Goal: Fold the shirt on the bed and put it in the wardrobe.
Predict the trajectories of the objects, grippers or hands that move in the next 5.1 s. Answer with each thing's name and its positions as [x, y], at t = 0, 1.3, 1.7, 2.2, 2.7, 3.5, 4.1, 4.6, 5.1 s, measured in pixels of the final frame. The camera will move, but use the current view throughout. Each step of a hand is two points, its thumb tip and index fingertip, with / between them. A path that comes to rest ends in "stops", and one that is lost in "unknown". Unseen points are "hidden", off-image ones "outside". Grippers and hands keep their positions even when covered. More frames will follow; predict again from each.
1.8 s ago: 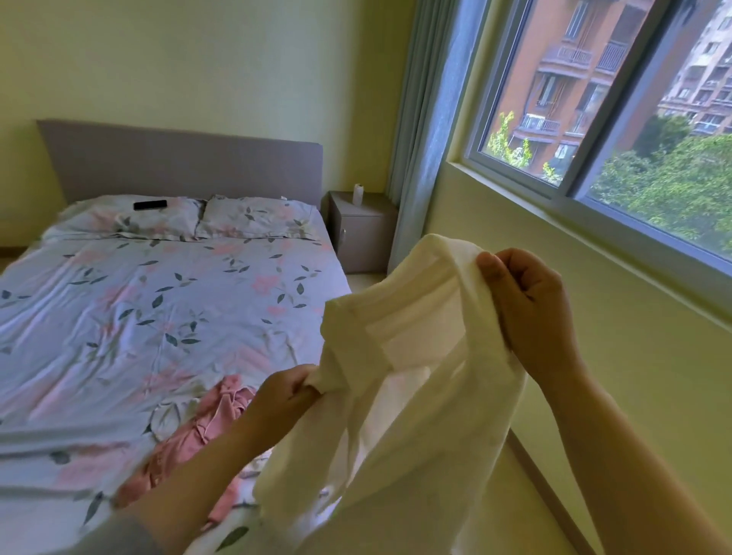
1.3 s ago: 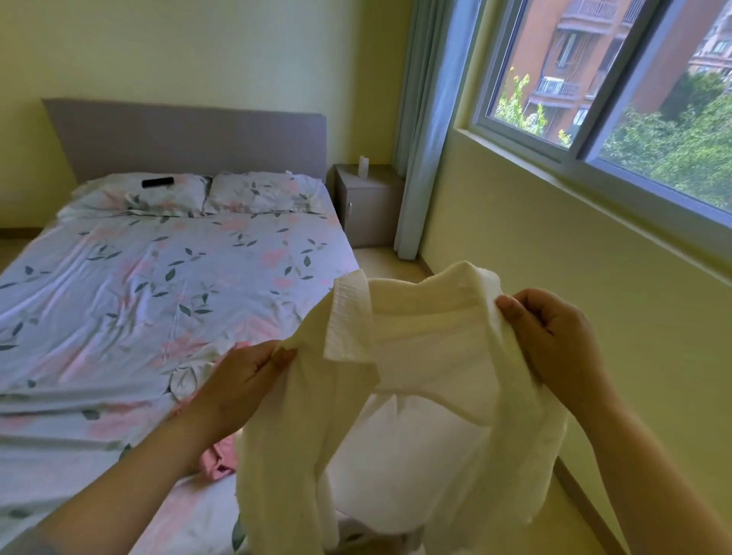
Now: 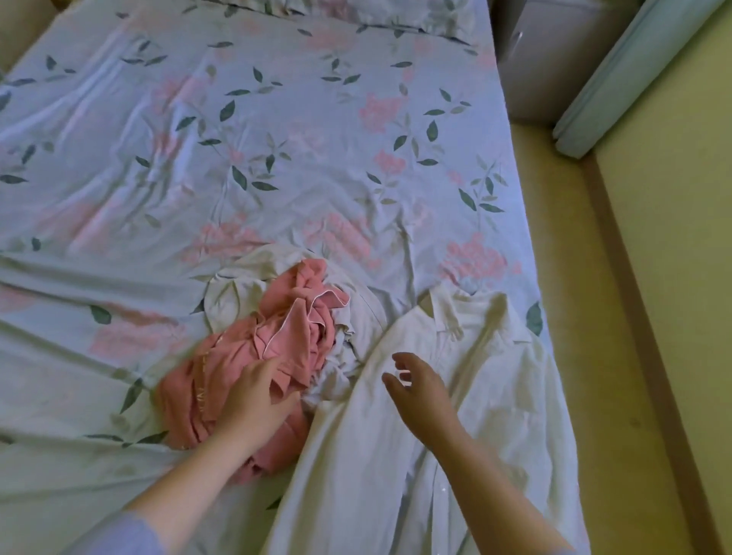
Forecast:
white button-up shirt: [440, 458] [440, 458] [440, 458] [404, 459] [409, 440] [437, 471] [331, 410] [344, 423] [356, 427]
bundle of pink and beige clothes: [274, 343] [101, 288] [117, 312] stops
left hand: [298, 396]/[289, 367] [30, 319]/[34, 299] [178, 383]/[186, 370] [321, 414]/[318, 396] [331, 405]/[310, 420] [361, 477]/[352, 450] [221, 374]/[219, 390] [239, 437]/[218, 446] [247, 434]/[235, 447]
right hand: [385, 373]/[393, 355] [78, 286]/[79, 284] [267, 360]/[275, 350] [399, 368]/[408, 357] [378, 342]/[392, 349] [435, 362]/[467, 376] [331, 282]/[329, 289] [341, 361]/[364, 363] [321, 368]/[319, 379]

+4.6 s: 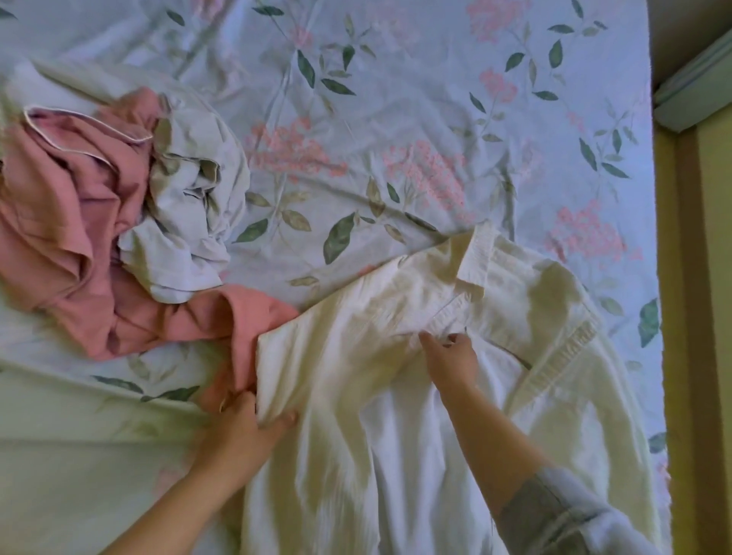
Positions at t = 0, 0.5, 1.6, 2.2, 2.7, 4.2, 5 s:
white button-up shirt: [435, 418] [484, 452] [536, 508] [515, 494] outside [382, 464] outside
left hand: [293, 410]/[265, 416] [309, 413]/[295, 429] [354, 442]/[315, 429] [326, 436]/[303, 413] [375, 551]/[292, 440] [263, 465]/[261, 440] [208, 554]/[201, 527]
right hand: [423, 334]/[445, 339] [401, 340]/[397, 353] [444, 421]/[480, 377] [440, 413]/[427, 425] [463, 416]/[439, 402] [382, 471]/[383, 452] outside/[302, 550]

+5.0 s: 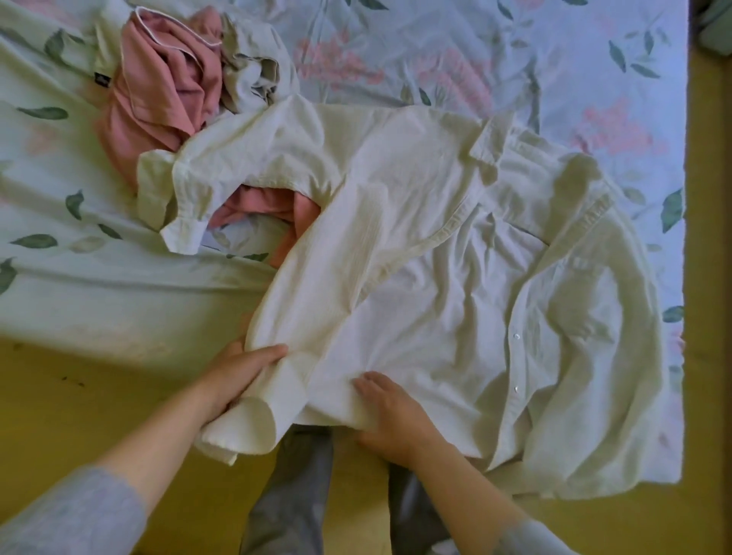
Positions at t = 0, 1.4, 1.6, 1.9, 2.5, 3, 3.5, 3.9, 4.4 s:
white button-up shirt: [452, 286] [445, 297] [446, 299] [447, 312] [455, 291] [456, 295] [461, 295] [457, 300] [446, 301]
left hand: [290, 347]/[280, 341] [269, 387]/[277, 390] [263, 371]/[266, 375] [272, 390]/[247, 377] [324, 355]/[298, 338] [341, 362]/[338, 367] [287, 360]/[264, 349] [288, 360]/[264, 347] [235, 371]/[234, 377]
right hand: [355, 427]/[356, 374] [394, 399]/[399, 373] [408, 426]/[404, 420] [395, 502]/[382, 492] [409, 280]/[401, 291] [490, 261]/[485, 272] [424, 312]/[420, 314] [399, 357]/[397, 354] [397, 369]/[404, 371]

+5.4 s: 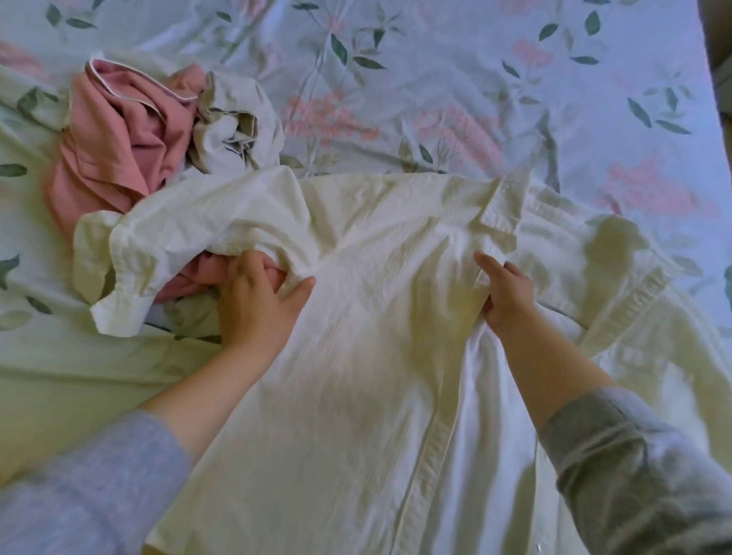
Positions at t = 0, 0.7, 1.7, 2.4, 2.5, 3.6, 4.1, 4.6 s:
white button-up shirt: [457, 383] [473, 340] [476, 344] [481, 395] [485, 400] [548, 395] [550, 393] [513, 403]
left hand: [312, 280]/[270, 274] [306, 254]/[274, 247] [311, 262]/[285, 247] [398, 313]/[393, 306] [411, 320]/[409, 313] [609, 279]/[599, 282] [631, 292]/[599, 278] [540, 375]/[522, 369]
right hand: [471, 258]/[474, 267] [489, 199]/[508, 213] [498, 215]/[527, 213] [497, 311]/[492, 324] [528, 323]/[521, 324] outside outside outside

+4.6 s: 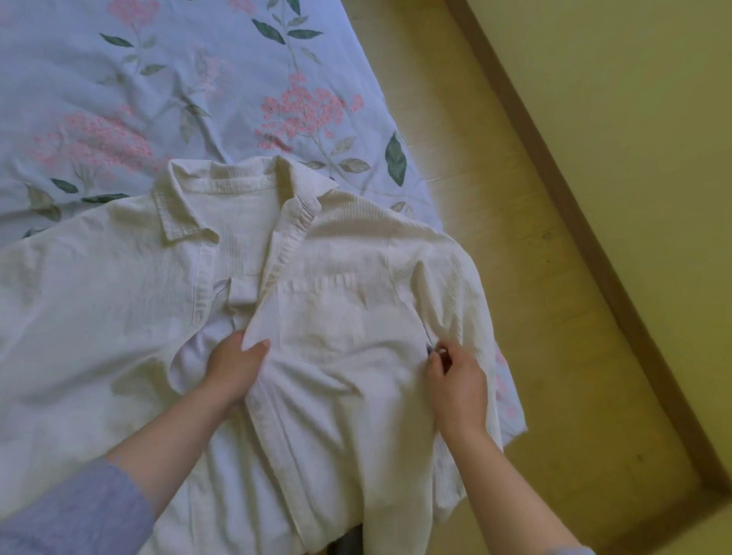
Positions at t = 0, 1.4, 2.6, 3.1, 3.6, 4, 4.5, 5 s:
white button-up shirt: [234, 383] [211, 445] [212, 426] [216, 431] [223, 427] [224, 413] [227, 415] [220, 400]
left hand: [265, 337]/[262, 335] outside [285, 511]/[245, 441] [268, 495]/[266, 501] [267, 446]/[274, 476] [240, 546]/[258, 533] [267, 372]/[264, 371] [254, 345]/[250, 356]
right hand: [439, 352]/[430, 358] [431, 522]/outside outside/[387, 537] outside [416, 539]/outside outside/[468, 550] [413, 414]/[431, 388] [436, 352]/[496, 320]

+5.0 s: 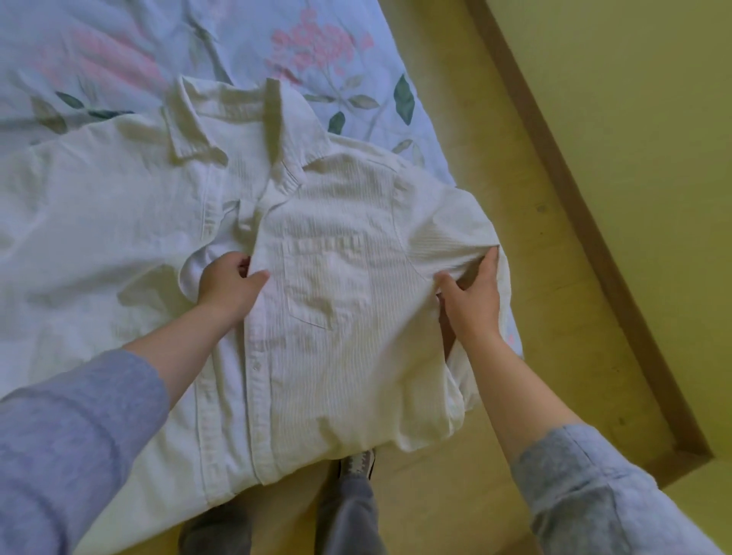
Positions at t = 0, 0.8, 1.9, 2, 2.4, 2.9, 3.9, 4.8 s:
white button-up shirt: [229, 309] [236, 298] [268, 278] [272, 292] [280, 263] [280, 262] [257, 295] [244, 299]
left hand: [262, 264]/[256, 275] [294, 172]/[278, 170] [343, 138]/[324, 91] [385, 163]/[378, 132] [436, 255]/[403, 200] [439, 240]/[406, 192] [388, 287]/[374, 296] [311, 225]/[293, 243]
right hand: [441, 272]/[499, 244] [387, 184]/[395, 171] [459, 226]/[470, 235] [469, 249]/[478, 261] [525, 179]/[548, 197] [537, 194]/[556, 223] [476, 303]/[490, 321] [441, 276]/[438, 274]

